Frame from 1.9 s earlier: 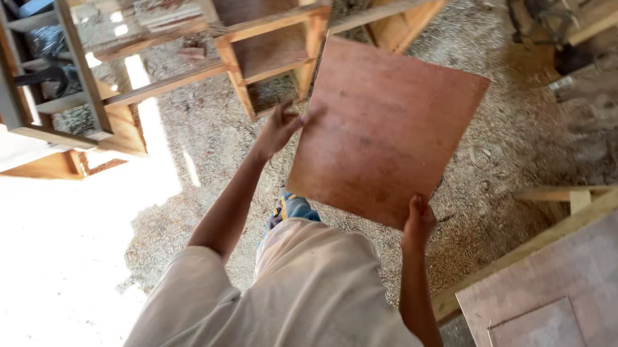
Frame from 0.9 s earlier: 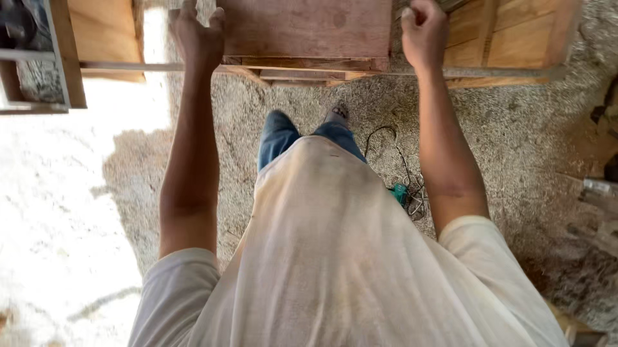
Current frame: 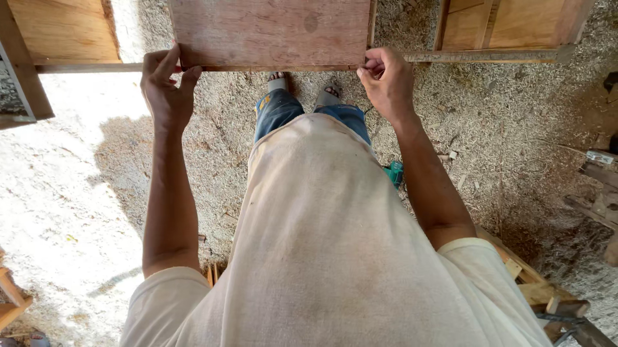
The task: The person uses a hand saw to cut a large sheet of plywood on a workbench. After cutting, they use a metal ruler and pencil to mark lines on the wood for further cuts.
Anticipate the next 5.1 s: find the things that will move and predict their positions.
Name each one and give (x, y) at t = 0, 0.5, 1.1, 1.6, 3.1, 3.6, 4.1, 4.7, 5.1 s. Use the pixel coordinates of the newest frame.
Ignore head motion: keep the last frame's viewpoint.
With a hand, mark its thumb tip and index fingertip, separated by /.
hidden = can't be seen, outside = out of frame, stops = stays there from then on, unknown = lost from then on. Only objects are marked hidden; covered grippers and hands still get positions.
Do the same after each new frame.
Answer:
reddish plywood panel: (273, 27) (271, 33) (269, 29) outside outside outside outside outside (265, 17)
left hand: (199, 68)/(183, 46) (200, 75)/(183, 51) (194, 69)/(180, 51) (188, 69)/(176, 51) outside (252, 81)/(231, 43) (292, 83)/(251, 20) (200, 25)/(225, 20) (198, 67)/(170, 57)
right hand: (361, 70)/(369, 58) (357, 73)/(366, 65) (355, 64)/(363, 61) (354, 65)/(362, 65) (418, 18)/(418, 13) (386, 74)/(384, 73) (354, 51)/(359, 55) (378, 63)/(375, 56) (364, 62)/(364, 63)

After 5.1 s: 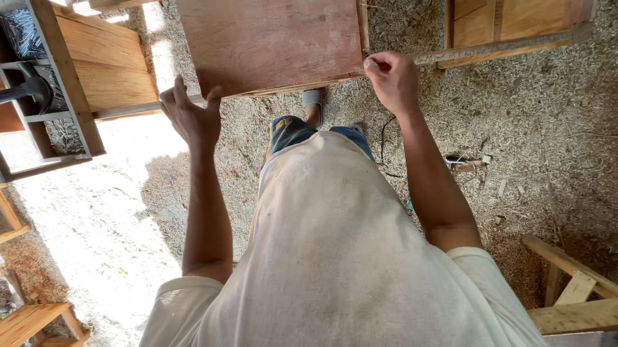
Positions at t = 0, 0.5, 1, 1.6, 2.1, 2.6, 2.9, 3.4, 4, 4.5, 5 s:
reddish plywood panel: (273, 39) (267, 46) (278, 58) (279, 66) (277, 69) (276, 68) (275, 55) (274, 55) (279, 40) outside (271, 1)
left hand: (219, 90)/(196, 86) (217, 88)/(192, 74) (226, 94)/(205, 88) (225, 97)/(204, 80) (225, 99)/(202, 80) (223, 101)/(200, 80) (201, 106)/(185, 90) (215, 100)/(206, 92) (209, 101)/(203, 98) (203, 101)/(196, 93) (200, 101)/(194, 93)
right hand: (368, 64)/(369, 65) (361, 75)/(362, 68) (365, 75)/(368, 73) (370, 73)/(372, 72) (369, 72)/(370, 72) (370, 76)/(371, 71) (374, 76)/(375, 69) (367, 81)/(371, 73) (363, 78)/(367, 75) stops

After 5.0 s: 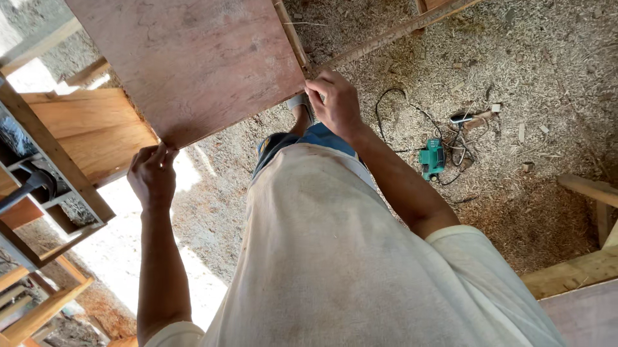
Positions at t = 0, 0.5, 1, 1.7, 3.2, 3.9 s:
reddish plywood panel: (191, 53) (194, 64) (213, 76) (158, 45) (206, 124) (206, 124)
left hand: (174, 152)/(165, 146) (174, 151)/(167, 148) (176, 146)/(176, 140) (173, 154)/(165, 144) outside (241, 330)/(295, 291)
right hand: (306, 88)/(308, 86) (308, 89)/(308, 84) (303, 79)/(306, 77) (321, 71)/(326, 72) (346, 200)/(347, 203) (376, 206)/(373, 207)

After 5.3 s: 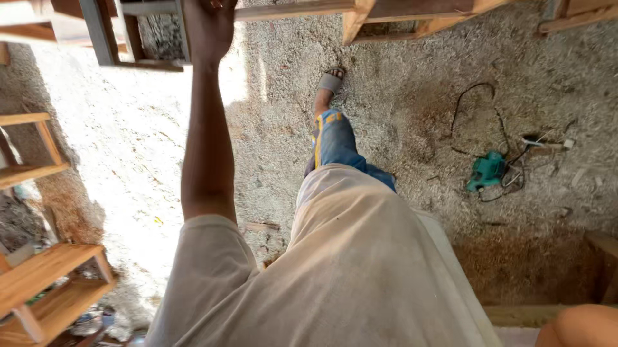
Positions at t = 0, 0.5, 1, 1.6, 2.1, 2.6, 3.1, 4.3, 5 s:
metal try square: hidden hidden hidden outside (327, 21) (333, 12) (334, 19) stops
yellow pencil: hidden (473, 156) (424, 72) (572, 12) outside (553, 0) (562, 6) (577, 9) (574, 8)
left hand: (247, 1)/outside outside unknown
right hand: (526, 226)/(537, 218) (451, 167)/(458, 168) (408, 83)/(407, 78) (548, 12)/(554, 6) outside outside outside outside outside

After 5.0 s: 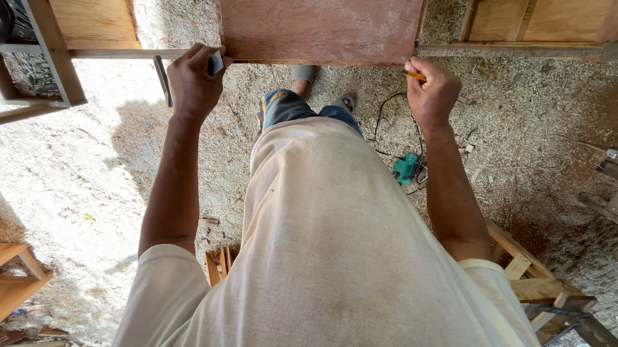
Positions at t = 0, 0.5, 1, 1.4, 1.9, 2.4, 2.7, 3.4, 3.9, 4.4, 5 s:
reddish plywood panel: (319, 27) (320, 25) outside (325, 28) stops
metal try square: (212, 66) (212, 65) (198, 62) (312, 59) (371, 69) (358, 49) (354, 48) (358, 63) (360, 65) stops
yellow pencil: (416, 75) (416, 76) (429, 84) (353, 124) (389, 120) (389, 119) (390, 118) (390, 116) (390, 121) (396, 87) (392, 72)
left hand: (233, 58)/(224, 54) (232, 57)/(222, 53) (235, 60)/(217, 57) outside/(316, 28) (347, 123)/(342, 65) (331, 84)/(342, 60) (331, 80)/(349, 59) (335, 77)/(358, 54) (338, 74)/(357, 51) (340, 76)/(360, 52) (344, 81)/(360, 54)
right hand: (407, 65)/(412, 59) (407, 64)/(411, 60) (406, 71)/(411, 62) (328, 138)/(331, 107) (373, 115)/(356, 112) (352, 71)/(343, 91) (376, 97)/(352, 94) (395, 126)/(392, 118) (392, 127)/(391, 115) (393, 91)/(395, 78) (386, 73)/(388, 60)

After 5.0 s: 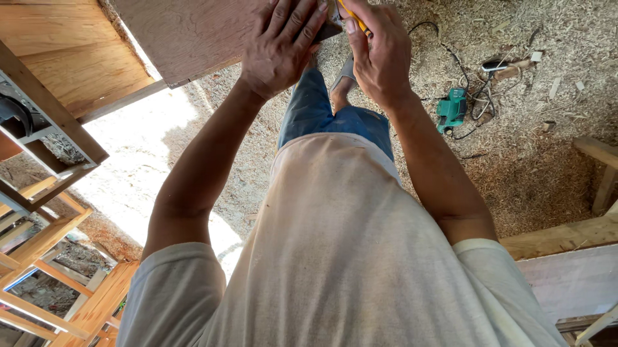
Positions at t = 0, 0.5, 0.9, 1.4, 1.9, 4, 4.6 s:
metal try square: (330, 21) outside outside outside outside hidden (200, 22)
yellow pencil: (354, 17) (400, 28) (380, 33) (378, 32) (384, 31) outside outside
left hand: (315, 47)/(319, 8) (282, 4)/outside unknown
right hand: (348, 23)/(343, 5) (381, 23)/(389, 9) (356, 23)/(374, 14) (354, 25)/(371, 19) (360, 23)/(378, 18) outside outside

